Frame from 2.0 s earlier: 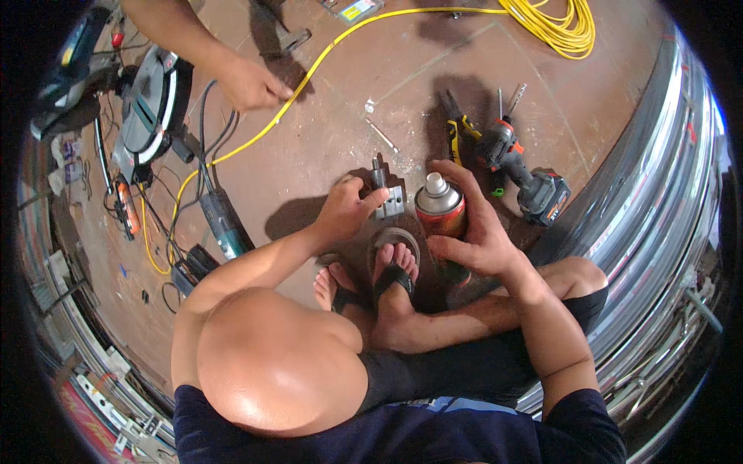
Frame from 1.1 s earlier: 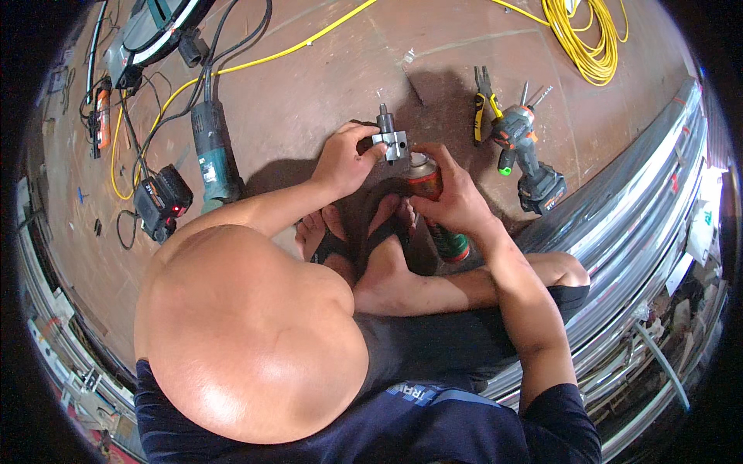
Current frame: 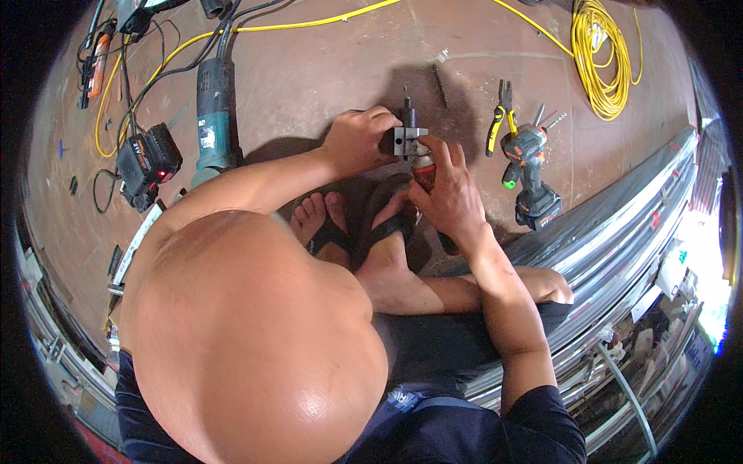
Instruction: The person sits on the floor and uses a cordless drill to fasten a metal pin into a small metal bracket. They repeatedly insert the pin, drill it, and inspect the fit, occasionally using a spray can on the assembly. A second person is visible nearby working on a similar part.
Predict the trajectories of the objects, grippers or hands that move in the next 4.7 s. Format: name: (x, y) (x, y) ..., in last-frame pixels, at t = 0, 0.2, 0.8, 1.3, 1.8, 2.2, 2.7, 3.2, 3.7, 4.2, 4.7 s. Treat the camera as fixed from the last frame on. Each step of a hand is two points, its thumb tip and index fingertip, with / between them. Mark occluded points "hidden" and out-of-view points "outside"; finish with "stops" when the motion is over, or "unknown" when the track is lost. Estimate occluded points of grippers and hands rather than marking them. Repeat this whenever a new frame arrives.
orange and green spray can: (434, 191) (432, 190) (433, 189) (433, 188) (447, 189) (480, 216) (462, 223) stops
grey and orange cordless drill: (531, 172) (531, 172) (531, 172) (531, 172) (531, 172) (531, 172) (529, 165) (548, 197) (492, 191) (487, 169) (487, 163)
left hand: (399, 159)/(396, 125) (397, 158)/(396, 126) (395, 156)/(396, 127) (394, 157)/(394, 128) (391, 155)/(394, 127) (375, 148)/(392, 121) (387, 159)/(398, 117) (402, 163)/(399, 128) stops
right hand: (418, 183)/(427, 138) (418, 182)/(426, 137) (425, 177)/(426, 136) (423, 175)/(426, 136) (431, 174)/(452, 129) (471, 214)/(486, 166) (522, 168)/(550, 141) (538, 202)/(552, 152) (463, 217)/(467, 162) (463, 188)/(459, 149) (481, 178)/(471, 129)

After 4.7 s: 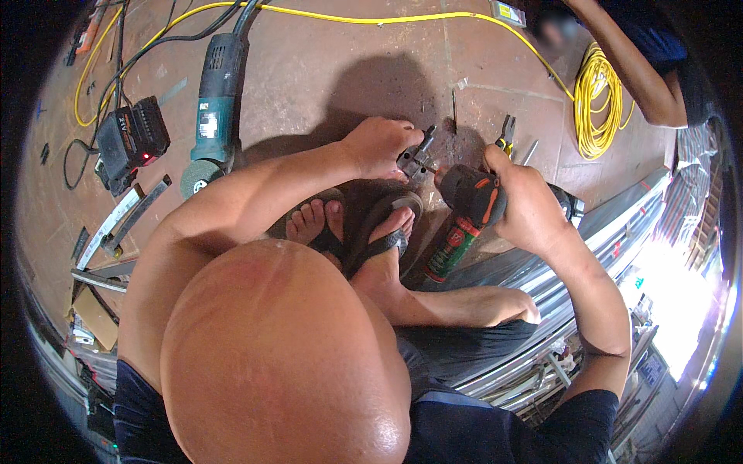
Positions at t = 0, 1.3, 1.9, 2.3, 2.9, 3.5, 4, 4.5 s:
grey and orange cordless drill: (493, 200) (508, 179) (509, 174) (506, 165) (502, 157) (499, 150) (494, 147) (493, 144)
right hand: (484, 211)/(486, 167) (485, 190)/(461, 167) (485, 181)/(469, 169) (478, 175)/(471, 169) (471, 171)/(467, 166) (475, 169)/(471, 162) stops

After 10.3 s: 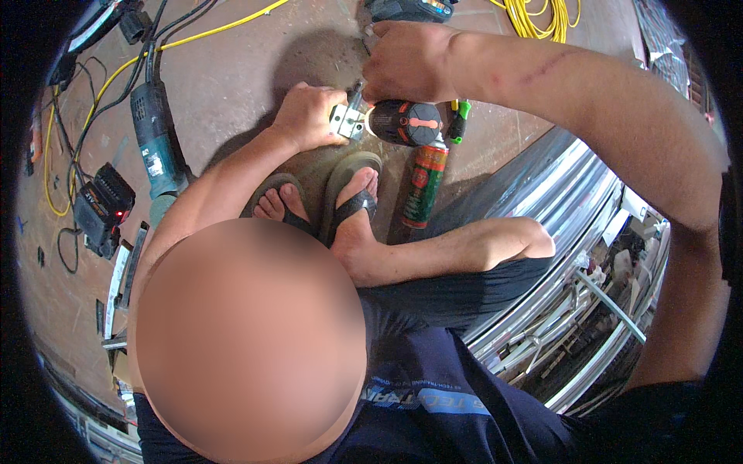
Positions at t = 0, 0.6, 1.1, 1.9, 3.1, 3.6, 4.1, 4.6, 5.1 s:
metal bracket block with pin: (347, 121) (346, 121) (347, 120) (349, 123) (344, 128) (343, 125) (341, 126) (328, 128) (327, 128)
grey and orange cordless drill: (406, 67) (408, 68) (403, 76) (410, 74) (434, 114) (496, 127) (487, 130) stops
left hand: (344, 139)/(341, 109) (344, 138)/(341, 109) (344, 138)/(341, 108) (344, 140)/(340, 109) (346, 147)/(337, 117) (340, 147)/(335, 106) (354, 150)/(322, 114) (318, 150)/(324, 110) (320, 147)/(324, 112)
right hand: (395, 92)/(390, 92) (399, 92)/(391, 93) (390, 96)/(388, 95) (396, 96)/(391, 96) (422, 135)/(394, 114) (492, 125)/(505, 89) (484, 127)/(501, 101) (370, 126)/(366, 112) (371, 128)/(369, 119)

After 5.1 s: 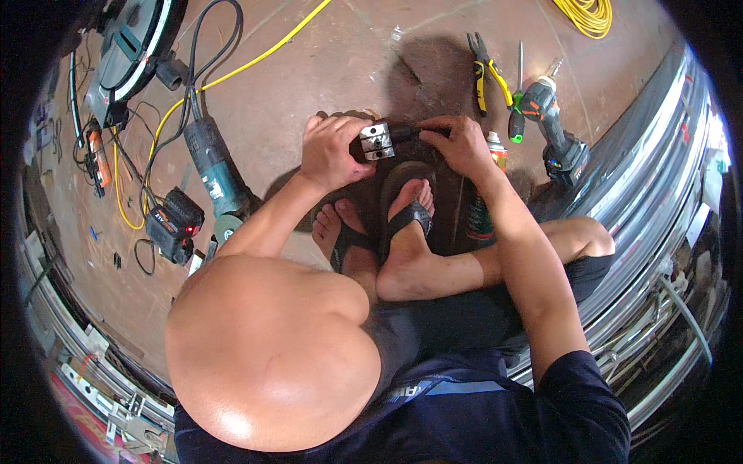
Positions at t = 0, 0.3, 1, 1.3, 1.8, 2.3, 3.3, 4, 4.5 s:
metal bracket block with pin: (377, 140) (380, 140) (359, 130) (367, 148) (374, 162) (358, 153) (358, 149) (362, 149) (392, 106)
left hand: (372, 160)/(369, 125) (375, 154)/(372, 121) (361, 158)/(357, 117) (361, 187)/(355, 125) (356, 197)/(349, 140) (365, 178)/(348, 126) (366, 175)/(349, 122) (367, 172)/(352, 119) (393, 134)/(383, 72)
right hand: (423, 135)/(421, 126) (417, 133)/(415, 124) (410, 123)/(405, 118) (417, 126)/(413, 112) (429, 135)/(425, 126) (411, 129)/(401, 122) (413, 126)/(403, 122) (413, 126)/(405, 120) (462, 96)/(452, 83)

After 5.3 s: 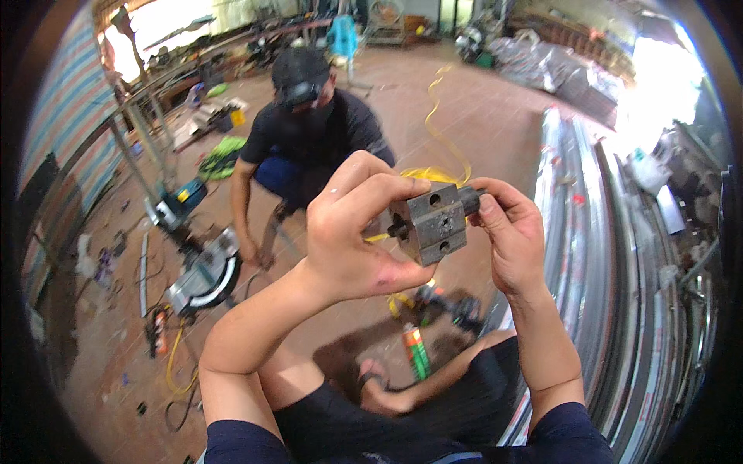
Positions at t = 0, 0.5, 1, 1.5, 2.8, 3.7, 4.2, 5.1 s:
metal bracket block with pin: (432, 223) (165, 419) hidden (125, 431) (231, 339) (313, 368) (311, 369) (315, 355)
left hand: (420, 247)/(414, 194) (185, 432)/(140, 406) unknown
right hand: (473, 201)/(461, 189) (176, 378)/(167, 372) (104, 440)/(96, 434) (131, 389)/(121, 378) (263, 342)/(258, 342) (357, 321)/(365, 314) (421, 295)/(432, 283) (402, 298)/(404, 296)

